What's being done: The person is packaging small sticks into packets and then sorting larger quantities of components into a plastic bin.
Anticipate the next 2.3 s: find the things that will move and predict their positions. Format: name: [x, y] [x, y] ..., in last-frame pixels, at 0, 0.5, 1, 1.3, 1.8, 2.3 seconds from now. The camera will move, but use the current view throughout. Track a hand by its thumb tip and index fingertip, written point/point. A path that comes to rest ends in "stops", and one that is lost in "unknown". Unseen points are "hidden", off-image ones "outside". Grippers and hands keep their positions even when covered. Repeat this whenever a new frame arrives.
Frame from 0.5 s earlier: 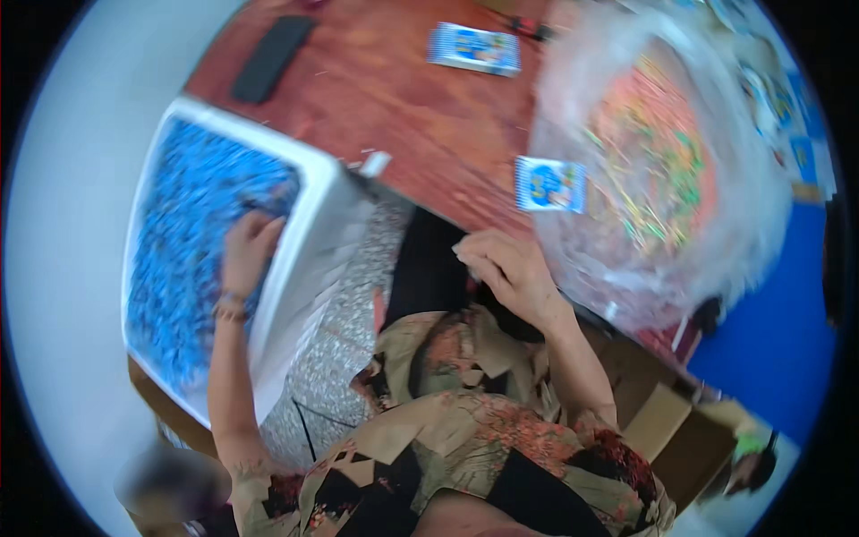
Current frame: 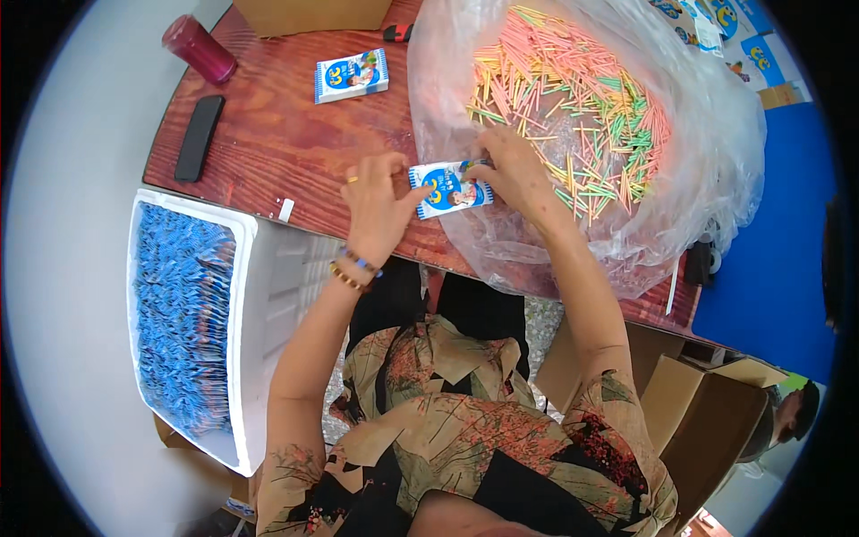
blue and white candy packet: [450, 188] [447, 161] [441, 169] [446, 177] [468, 190] [476, 193]
left hand: [418, 187]/[400, 170] [421, 168]/[410, 161] [422, 159]/[425, 157] [424, 165]/[425, 162] [432, 174]/[438, 170] [437, 172]/[448, 173]
right hand: [473, 172]/[484, 158] [481, 149]/[475, 142] [464, 165]/[460, 161] [466, 171]/[465, 171] [488, 178]/[486, 182] [484, 220]/[481, 202]

